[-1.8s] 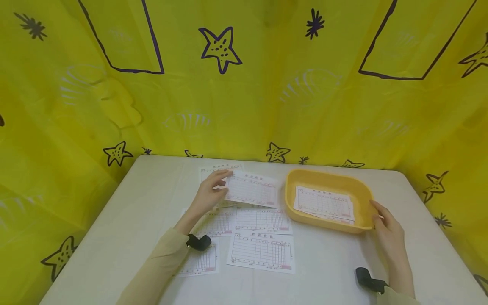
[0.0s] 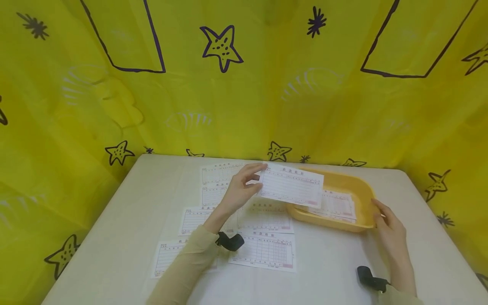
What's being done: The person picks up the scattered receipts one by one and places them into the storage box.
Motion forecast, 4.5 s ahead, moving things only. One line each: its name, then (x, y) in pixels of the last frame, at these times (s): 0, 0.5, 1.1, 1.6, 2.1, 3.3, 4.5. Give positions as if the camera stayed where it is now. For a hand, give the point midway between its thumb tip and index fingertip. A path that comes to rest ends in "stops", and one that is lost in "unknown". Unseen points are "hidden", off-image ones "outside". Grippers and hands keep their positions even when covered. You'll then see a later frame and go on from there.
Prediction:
white receipt with red print: (291, 185) (316, 185) (328, 192) (330, 196) (330, 201) (327, 204) (327, 204)
left hand: (268, 176) (295, 175) (309, 180) (316, 185) (320, 188) (299, 183) (236, 167)

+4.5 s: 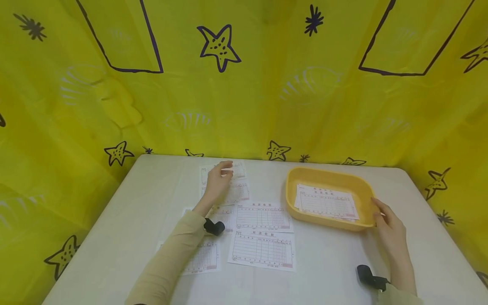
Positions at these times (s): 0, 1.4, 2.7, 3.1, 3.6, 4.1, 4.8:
white receipt with red print: (233, 172) (233, 172) (224, 172) (223, 172) (221, 170) (218, 168) (224, 171)
left hand: (235, 167) (203, 165) (209, 171) (208, 173) (204, 164) (200, 163) (204, 169)

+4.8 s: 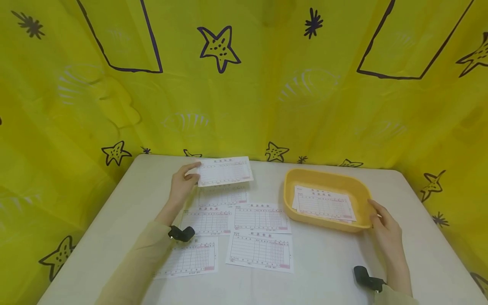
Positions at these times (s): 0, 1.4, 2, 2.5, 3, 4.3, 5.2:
white receipt with red print: (224, 171) (292, 190) (323, 191) (331, 202) (329, 206) stops
left hand: (202, 170) (269, 183) (303, 182) (319, 188) (314, 186) (267, 183) (213, 189)

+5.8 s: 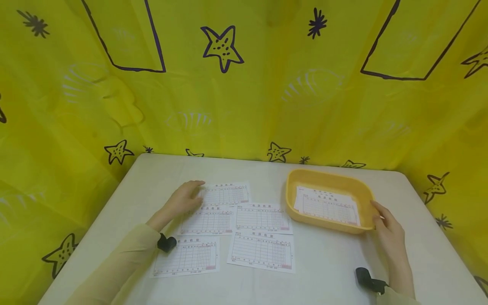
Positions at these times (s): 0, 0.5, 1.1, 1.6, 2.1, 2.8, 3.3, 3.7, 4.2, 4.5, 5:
white receipt with red print: (226, 194) (226, 194) (228, 197) (228, 193) (227, 186) (247, 181) (276, 184) (296, 189) (314, 191) (317, 192) (317, 195)
left hand: (206, 190) (208, 193) (209, 196) (209, 186) (206, 181) (225, 179) (254, 180) (275, 182) (300, 181) (305, 182) (305, 181)

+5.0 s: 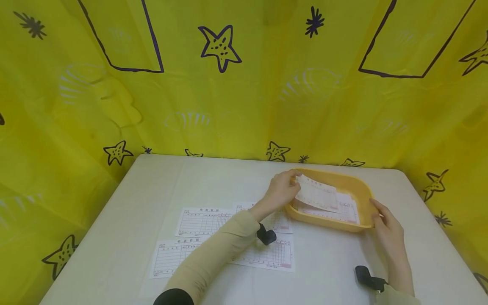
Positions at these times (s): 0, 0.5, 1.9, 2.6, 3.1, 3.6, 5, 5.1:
white receipt with red print: (274, 223) (274, 223) (274, 223) (274, 223) (274, 223) (264, 216) (246, 206) (246, 204)
left hand: (304, 180) (299, 177) (246, 199) (243, 211) (244, 214) (245, 213) (229, 200) (228, 199)

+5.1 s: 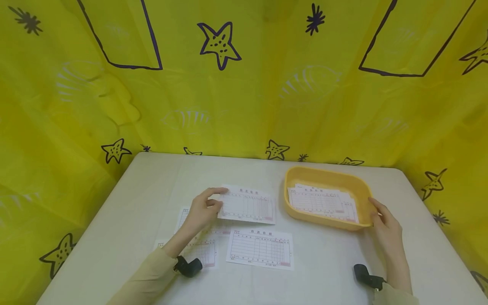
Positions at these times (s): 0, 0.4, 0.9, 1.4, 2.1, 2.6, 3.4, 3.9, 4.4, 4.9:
white receipt with red print: (246, 204) (245, 193) (263, 187) (296, 190) (327, 196) (331, 203) (327, 205) (323, 205) stops
left hand: (227, 198) (222, 189) (240, 184) (272, 183) (308, 182) (320, 190) (312, 186) (292, 191) (258, 191) (223, 200)

